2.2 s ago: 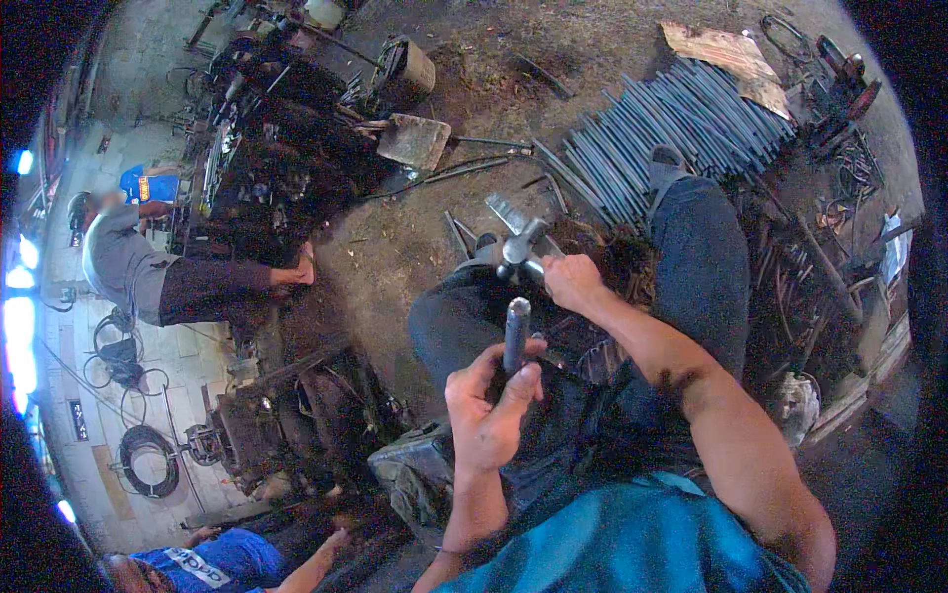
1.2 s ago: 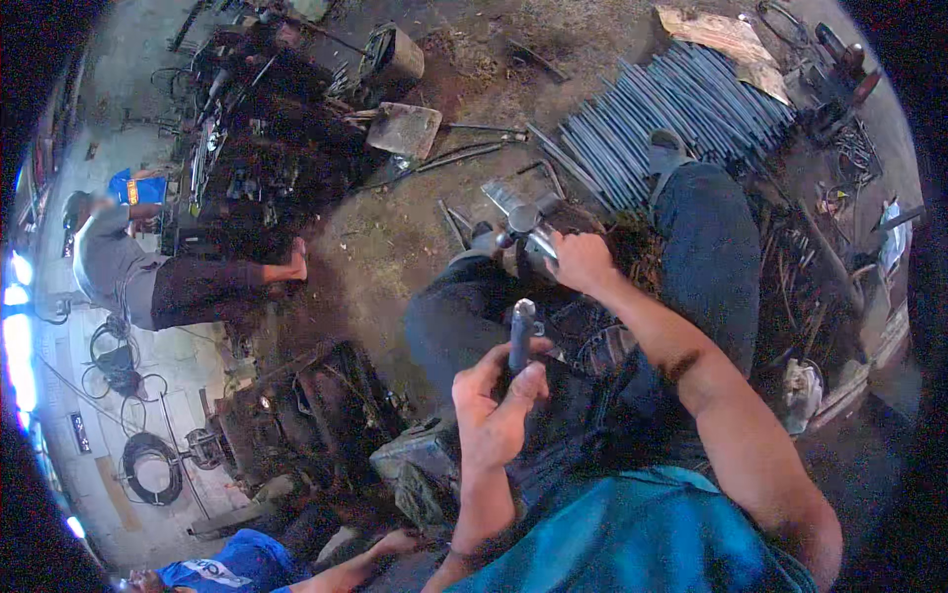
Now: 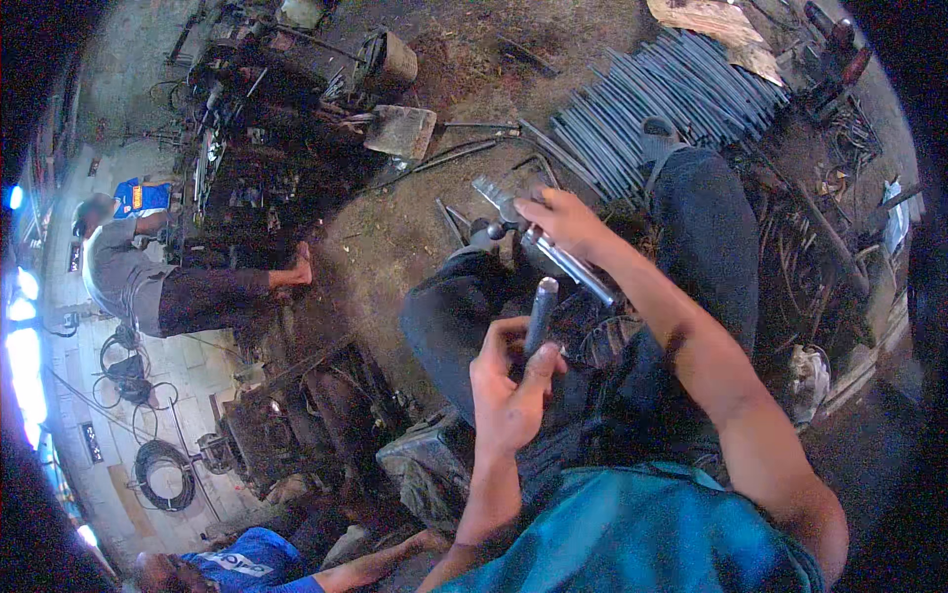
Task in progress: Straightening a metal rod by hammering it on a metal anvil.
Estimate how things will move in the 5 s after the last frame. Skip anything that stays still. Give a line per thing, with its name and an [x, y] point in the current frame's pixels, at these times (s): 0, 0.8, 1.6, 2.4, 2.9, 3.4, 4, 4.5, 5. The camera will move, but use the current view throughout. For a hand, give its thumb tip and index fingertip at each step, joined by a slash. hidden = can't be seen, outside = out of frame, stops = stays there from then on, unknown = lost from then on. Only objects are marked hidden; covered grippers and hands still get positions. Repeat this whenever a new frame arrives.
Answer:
dark grey metal rod: [535, 335] [537, 301] [580, 324] [576, 320] [458, 334] [473, 295] [608, 268] [536, 266] [508, 292]
left hand: [552, 342]/[544, 328] [536, 308]/[548, 314] [575, 332]/[570, 328] [562, 318]/[584, 346] [333, 311]/[372, 328] [344, 333]/[365, 323] [624, 359]/[596, 288] [523, 246]/[543, 264] [490, 255]/[519, 279]
right hand: [523, 211]/[534, 214] [597, 168]/[489, 205] [597, 168]/[495, 200] [596, 169]/[490, 218] [574, 172]/[499, 222] [567, 178]/[492, 238] [588, 160]/[567, 174] [543, 179]/[537, 194] [544, 261]/[536, 224]

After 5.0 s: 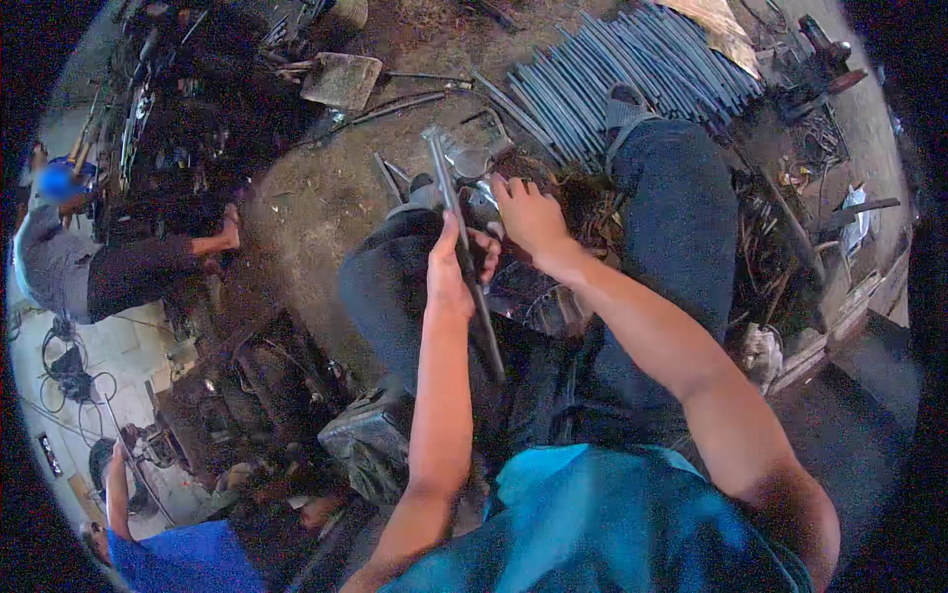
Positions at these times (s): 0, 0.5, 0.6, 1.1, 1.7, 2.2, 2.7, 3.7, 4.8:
dark grey metal rod: [465, 255] [473, 266] [486, 267] [541, 278] [546, 286] [546, 285] [542, 282] [536, 287] [537, 291]
ball-peen hammer with steel handle: [518, 212] [511, 199] [524, 201] [498, 239] [459, 223] [456, 210] [493, 239] [399, 190] [396, 154]
left hand: [446, 211]/[478, 241] [454, 224]/[473, 234] [464, 224]/[483, 236] [528, 233]/[545, 253] [530, 251]/[554, 277] [535, 252]/[556, 279] [523, 244]/[549, 271] [515, 245]/[548, 278] [512, 242]/[544, 271]
right hand: [502, 220]/[496, 179] [523, 189]/[524, 136] [529, 181]/[541, 130] [530, 202]/[528, 138] [513, 174]/[517, 125] [494, 164]/[500, 104] [514, 193]/[531, 179] [455, 133]/[480, 118] [430, 86]/[477, 75]

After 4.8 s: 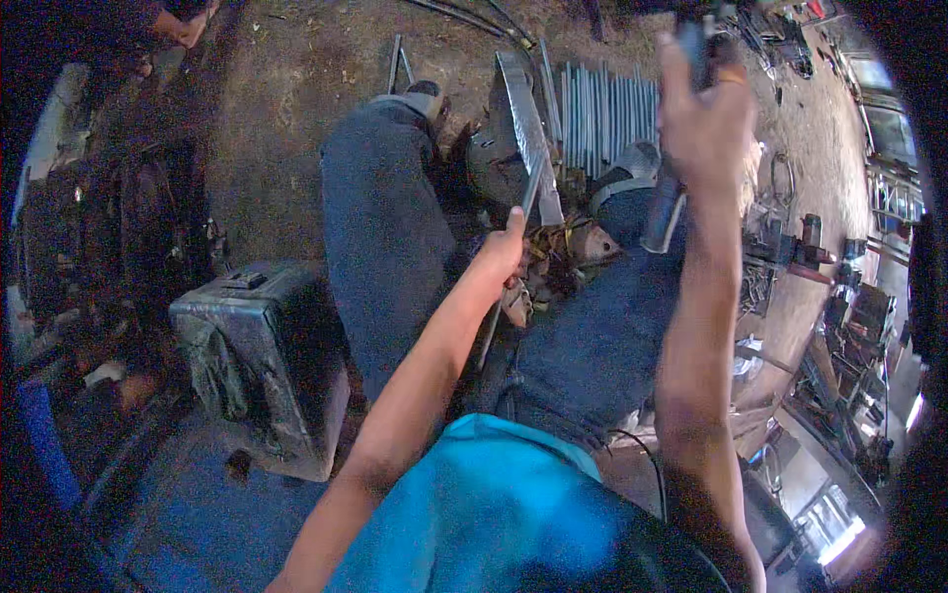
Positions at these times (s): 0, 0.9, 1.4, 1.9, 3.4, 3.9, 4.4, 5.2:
dark grey metal rod: [510, 262] [518, 256] [508, 257] [511, 259] [502, 261] [499, 256] [481, 256] [462, 249]
ball-peen hammer with steel handle: [684, 104] [616, 195] [706, 171] [699, 145] [631, 181] [677, 181] [565, 244] [551, 244]
left hand: [517, 205]/[525, 249] [518, 204]/[527, 246] [515, 213]/[527, 246] [515, 215]/[523, 249] [521, 214]/[523, 241] [510, 203]/[517, 238] [484, 201]/[506, 220] [493, 202]/[504, 225]
right hand: [651, 56]/[675, 84] [603, 155]/[615, 162] [699, 129]/[680, 144] [702, 90]/[678, 122] [628, 148]/[624, 158] [675, 137]/[666, 159] [546, 219]/[549, 229] [567, 205]/[542, 231]

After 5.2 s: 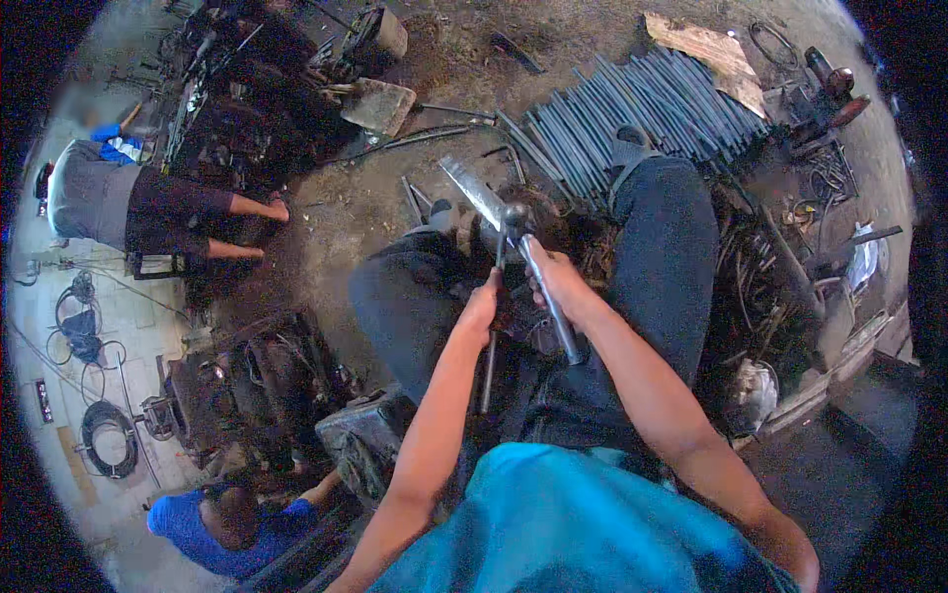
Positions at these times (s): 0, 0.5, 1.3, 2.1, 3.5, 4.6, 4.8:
dark grey metal rod: [493, 314] [491, 326] [507, 320] [515, 311] [544, 311] [524, 305] [529, 308]
ball-peen hammer with steel handle: [539, 276] [540, 275] [549, 273] [548, 242] [556, 258] [539, 195] [558, 245]
left hand: [495, 269]/[519, 280] [499, 283]/[507, 301] [518, 260]/[499, 260] [530, 264]/[521, 280] [542, 278]/[530, 274] [531, 281]/[528, 281] [538, 283]/[534, 283]
right hand: [529, 239]/[529, 269] [529, 231]/[528, 269] [539, 235]/[529, 268] [535, 215]/[531, 250] [540, 228]/[555, 258] [535, 166]/[531, 212] [541, 221]/[560, 247]

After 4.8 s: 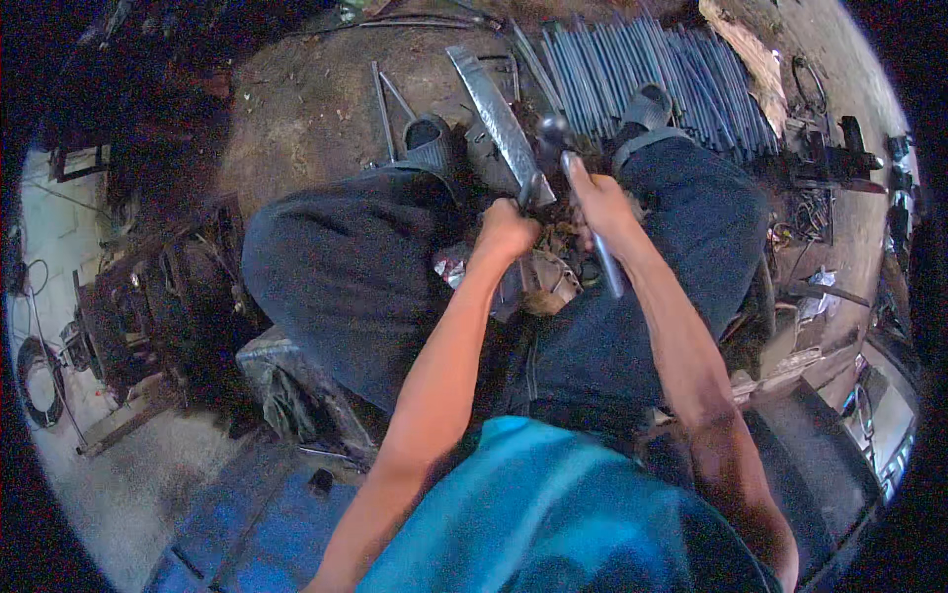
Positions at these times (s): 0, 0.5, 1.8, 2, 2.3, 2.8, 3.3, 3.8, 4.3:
dark grey metal rod: [511, 249] [507, 249] [504, 250] [501, 249] [503, 257] [516, 257] [534, 255] [499, 258] [503, 257]
ball-peen hammer with steel handle: [581, 196] [583, 202] [595, 197] [575, 196] [669, 122] [618, 170] [581, 219] [715, 90] [600, 145]
left hand: [529, 225]/[521, 221] [528, 229]/[528, 234] [532, 221]/[532, 223] [526, 216]/[523, 222] [523, 211]/[505, 223] [531, 206]/[518, 225] [539, 209]/[527, 229] [520, 198]/[522, 231] [526, 197]/[527, 232]
right hand: [571, 163]/[580, 198] [581, 161]/[577, 204] [595, 167]/[590, 204] [569, 167]/[569, 204] [693, 83]/[625, 131] [612, 132]/[597, 179] [571, 191]/[578, 223] [739, 42]/[663, 83] [596, 107]/[590, 156]

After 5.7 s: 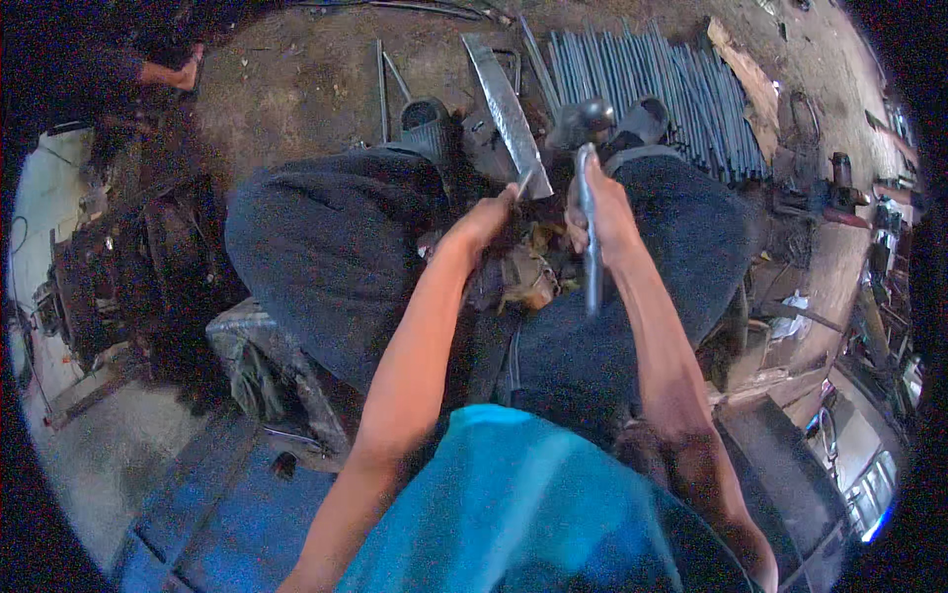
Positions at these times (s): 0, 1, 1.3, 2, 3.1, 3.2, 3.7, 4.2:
ball-peen hammer with steel handle: [588, 190] [761, 68] [576, 201] [603, 167] [599, 141] [648, 80] [572, 194] [689, 122]
left hand: [519, 176]/[522, 204] [519, 191]/[508, 208] [518, 213]/[517, 220] [513, 219]/[506, 219] [527, 216]/[523, 216] [531, 225]/[522, 224] [525, 200]/[530, 209] [529, 217]/[517, 215]

